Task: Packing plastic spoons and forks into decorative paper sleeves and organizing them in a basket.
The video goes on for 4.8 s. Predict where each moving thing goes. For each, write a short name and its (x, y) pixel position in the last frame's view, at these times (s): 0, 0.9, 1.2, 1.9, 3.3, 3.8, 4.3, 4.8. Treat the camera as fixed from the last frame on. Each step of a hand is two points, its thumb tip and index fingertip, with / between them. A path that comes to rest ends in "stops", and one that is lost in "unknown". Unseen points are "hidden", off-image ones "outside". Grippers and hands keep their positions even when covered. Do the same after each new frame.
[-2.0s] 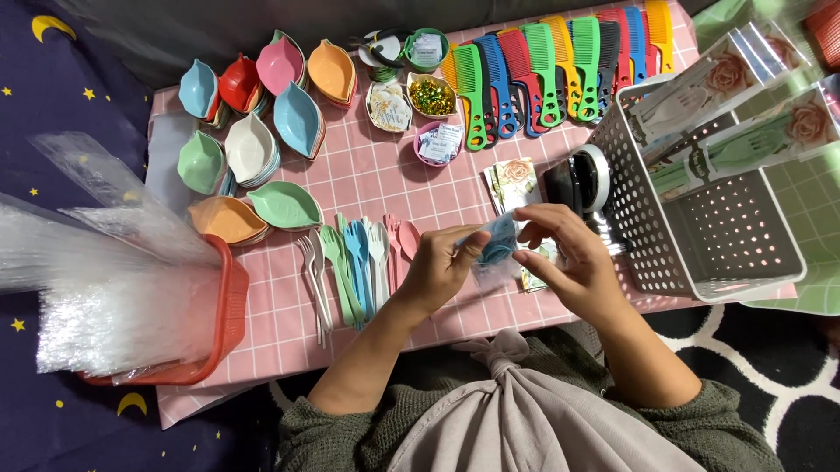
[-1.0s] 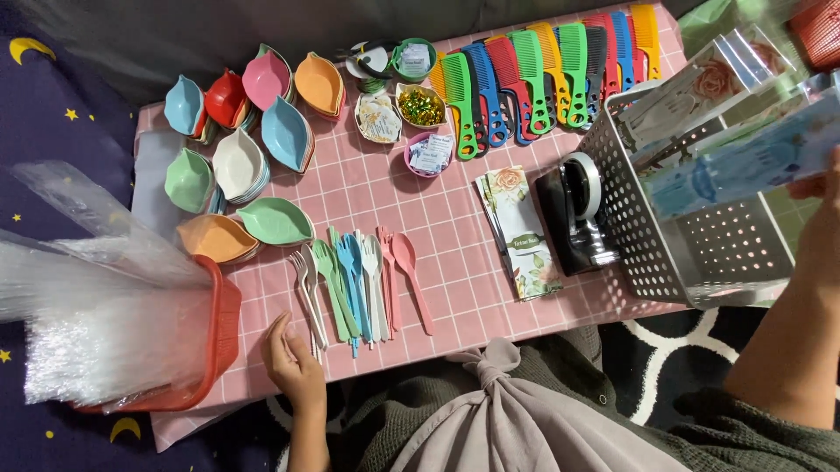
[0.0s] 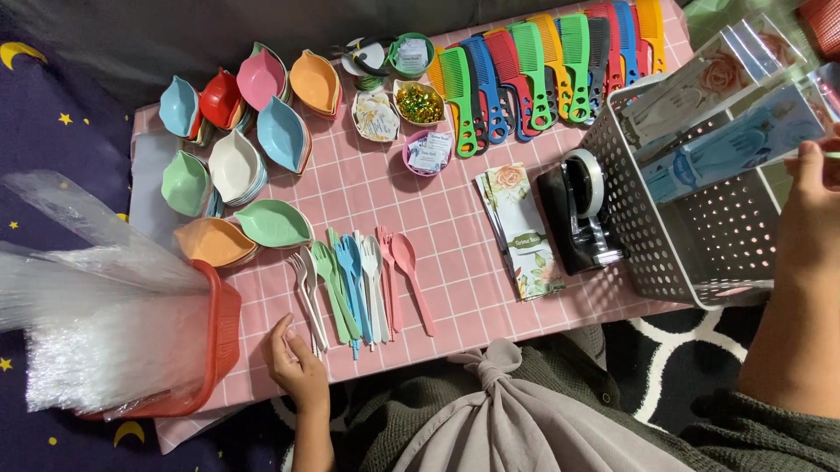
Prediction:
wrapped blue cutlery set: (738, 144) (659, 185) stops
floral paper card: (524, 231) (506, 215) (508, 217) (418, 238) (429, 270) (446, 254) (445, 252) (451, 230)
clear plastic sleeve: hidden hidden hidden hidden hidden hidden (125, 260) (126, 284)
left hand: (287, 333)/(290, 317) (284, 334)/(287, 317) (285, 335)/(286, 318) (416, 245)/(414, 245) (427, 260)/(427, 251) (127, 274)/(43, 297) (94, 279)/(83, 269) (84, 288)/(87, 284)
right hand: (813, 145)/(816, 137) (499, 251)/(523, 209) (508, 245)/(534, 208) (442, 275)/(458, 235) (469, 249)/(474, 256) (483, 231)/(483, 235) (482, 232)/(483, 235) (495, 214)/(496, 217)

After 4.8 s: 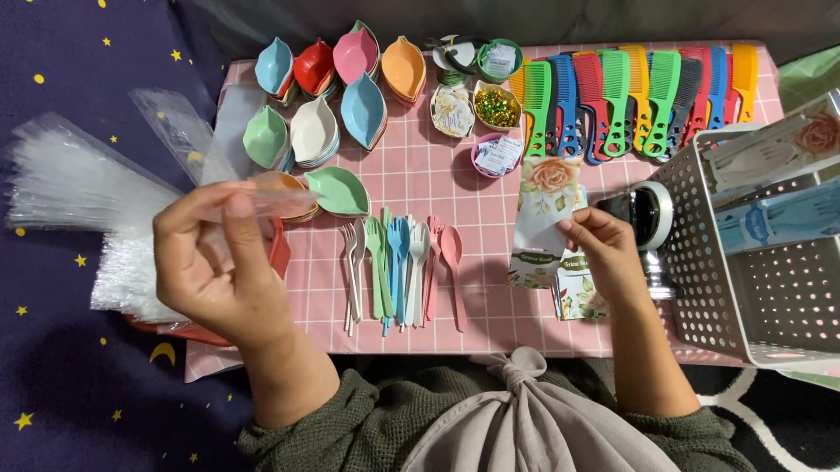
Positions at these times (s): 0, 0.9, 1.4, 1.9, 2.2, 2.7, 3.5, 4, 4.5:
floral paper card: (543, 224) (684, 138) (624, 129) (626, 127) (590, 134) (587, 130) (555, 156) (561, 167) (540, 180)
clear plastic sleeve: (262, 202) (505, 252) (515, 242) (518, 234) (529, 248) (525, 247) (497, 230) (505, 219) (505, 217)
left hand: (232, 195)/(232, 194) (478, 253)/(475, 235) (496, 263)/(497, 241) (494, 253)/(494, 233) (503, 261)/(505, 242) (502, 266)/(508, 250) (472, 227)/(468, 217) (468, 227)/(476, 219) (463, 224)/(470, 216)
right hand: (564, 226)/(564, 229) (743, 155)/(745, 167) (657, 144)/(664, 158) (664, 131)/(672, 141) (626, 139)/(634, 149) (627, 123)/(622, 127) (567, 169)/(581, 166) (536, 196)/(569, 162) (514, 210)/(549, 173)

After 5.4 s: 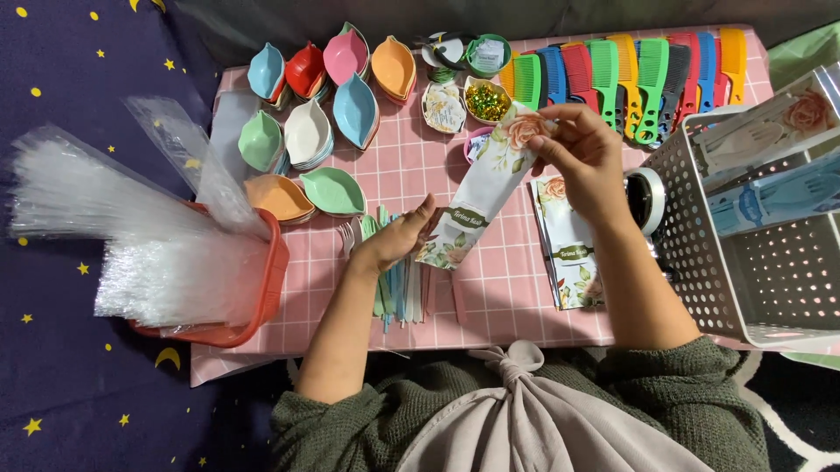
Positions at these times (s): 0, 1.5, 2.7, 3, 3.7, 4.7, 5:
floral paper card: (484, 187) (390, 201) (222, 222) (218, 222) (301, 214) (397, 204) (415, 200)
clear plastic sleeve: (479, 197) (390, 205) (226, 227) (222, 227) (302, 218) (397, 208) (415, 204)
bunch of pastel plastic cutlery: (400, 286) (400, 286) (397, 263) (410, 263) (476, 252) stops
left hand: (443, 198)/(455, 210) (356, 171)/(422, 197) (174, 225)/(263, 208) (173, 226)/(262, 209) (254, 205)/(338, 207) (369, 181)/(429, 198) (387, 176)/(443, 194)
right hand: (532, 141)/(540, 113) (462, 154)/(458, 138) (354, 299)/(345, 283) (373, 299)/(375, 283) (441, 282)/(437, 245) (510, 222)/(500, 202) (510, 202)/(504, 198)

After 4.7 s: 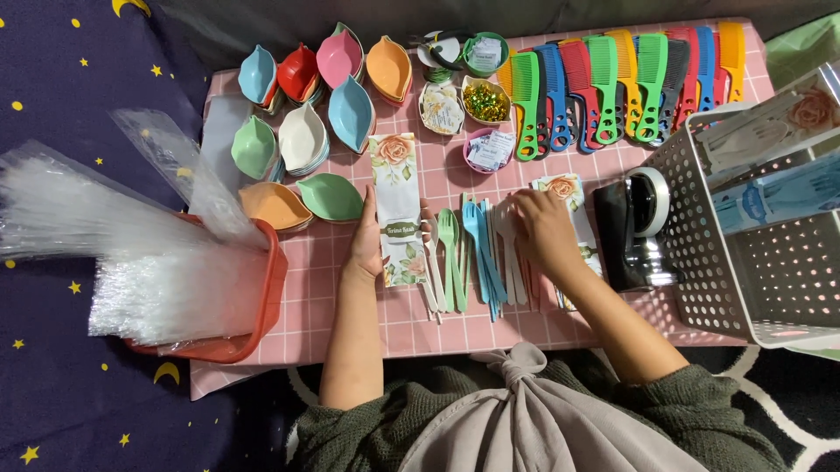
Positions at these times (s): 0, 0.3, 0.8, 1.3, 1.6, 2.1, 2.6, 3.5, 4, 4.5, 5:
floral paper card: (398, 210) (417, 205) (422, 208) (440, 215) (446, 216) (443, 221) (440, 218) (429, 216) (425, 211) (438, 212) (442, 210)
clear plastic sleeve: (398, 214) (417, 208) (422, 212) (440, 219) (446, 220) (443, 225) (440, 222) (429, 220) (425, 215) (439, 216) (442, 214)
white plastic spoon: (507, 243) (510, 238) (515, 215) (526, 116) (482, 149) (467, 177) (451, 199) (433, 215) (429, 207) (443, 207) (450, 204)
white plastic fork: (491, 246) (491, 246) (491, 246) (491, 246) (491, 246) (491, 246) (491, 246) (495, 248) (491, 246) (482, 119) (455, 120)
left hand: (368, 187)/(430, 203) (387, 181)/(445, 198) (395, 183)/(452, 203) (416, 188)/(468, 204) (423, 189)/(475, 209) (431, 185)/(475, 217) (419, 184)/(471, 211) (402, 189)/(459, 206) (395, 186)/(454, 199) (412, 187)/(467, 203) (417, 186)/(474, 205)
right hand: (512, 224)/(503, 204) (512, 203)/(505, 200) (523, 179)/(522, 171) (582, 70)/(579, 68) (512, 97)/(512, 94) (488, 131)/(476, 126) (459, 155)/(446, 149) (493, 215)/(497, 205) (489, 221)/(488, 209) (519, 63)/(518, 64) (471, 74)/(469, 75)

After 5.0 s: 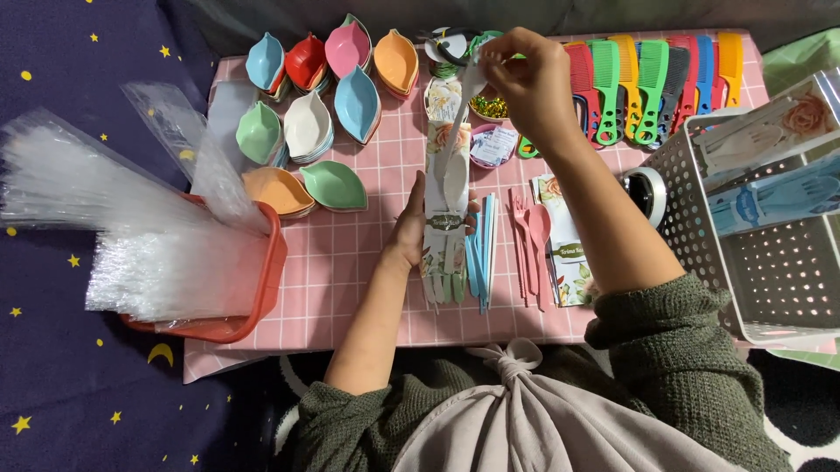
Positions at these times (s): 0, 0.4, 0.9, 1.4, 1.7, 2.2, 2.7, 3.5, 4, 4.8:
floral paper card: (445, 199) (446, 197) (445, 196) (444, 193) (442, 192) (447, 199) (445, 193) (442, 189) (442, 187) (433, 180)
clear plastic sleeve: (445, 203) (446, 201) (445, 200) (444, 197) (442, 196) (447, 203) (445, 197) (442, 193) (442, 191) (433, 184)
white plastic spoon: (453, 194) (455, 190) (454, 190) (453, 188) (451, 188) (456, 193) (454, 189) hidden hidden (424, 177)
white plastic fork: (465, 105) (441, 155) (436, 187) (436, 196) (436, 195) (441, 197) (440, 191) (441, 189) (441, 186) (436, 181)
left hand: (421, 174)/(476, 195) (422, 162)/(477, 183) (420, 160)/(474, 175) (418, 160)/(471, 182) (418, 161)/(471, 182) (425, 165)/(476, 188) (420, 161)/(472, 183) (419, 156)/(434, 165) (418, 153)/(443, 160) (403, 154)/(462, 169)
right hand: (481, 63)/(479, 64) (444, 103)/(440, 104) (433, 139)/(426, 133) (450, 151)/(431, 144) (444, 151)/(432, 141) (439, 155)/(438, 154) (432, 144)/(427, 144) (435, 145)/(428, 144) (444, 144)/(434, 142) (493, 209)/(489, 196)

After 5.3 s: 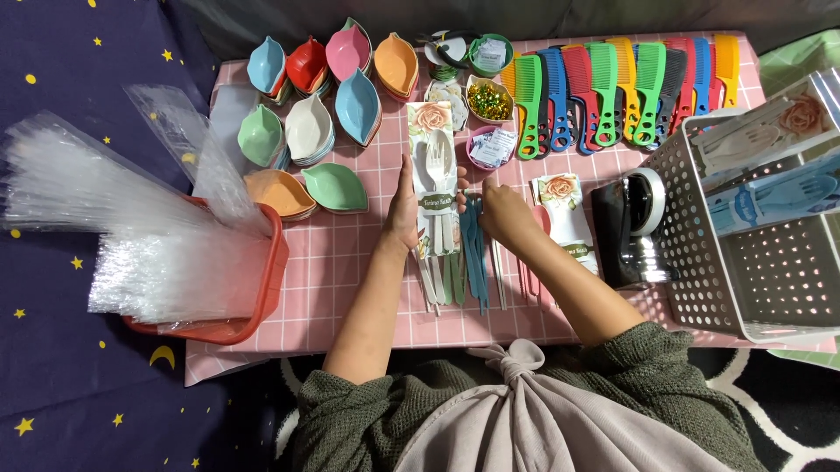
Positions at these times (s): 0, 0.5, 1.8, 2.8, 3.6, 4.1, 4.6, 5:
floral paper card: (434, 181) (433, 179) (465, 190) (461, 192) (454, 192) (449, 219) (452, 225) (463, 202)
clear plastic sleeve: (434, 185) (433, 183) (465, 194) (461, 196) (454, 196) (449, 219) (452, 225) (463, 202)
white plastic fork: (436, 182) (436, 179) (467, 190) (466, 195) (458, 193) (454, 221) (457, 225) (469, 199)
white plastic chopsticks: (497, 262) (517, 166) (501, 65) (457, 143) (438, 172) (434, 206) (437, 213) (448, 181)
left hand: (403, 155)/(463, 171) (403, 153)/(463, 168) (438, 163)/(495, 188) (435, 161)/(490, 179) (426, 156)/(484, 177) (418, 147)/(474, 167) (420, 148)/(471, 164) (458, 205)/(455, 179)
right hand: (486, 218)/(489, 195) (523, 157)/(520, 132) (504, 20)/(523, 1) (456, 97)/(449, 85) (444, 127)/(434, 108) (457, 151)/(437, 144) (450, 165)/(448, 162) (476, 142)/(470, 137)

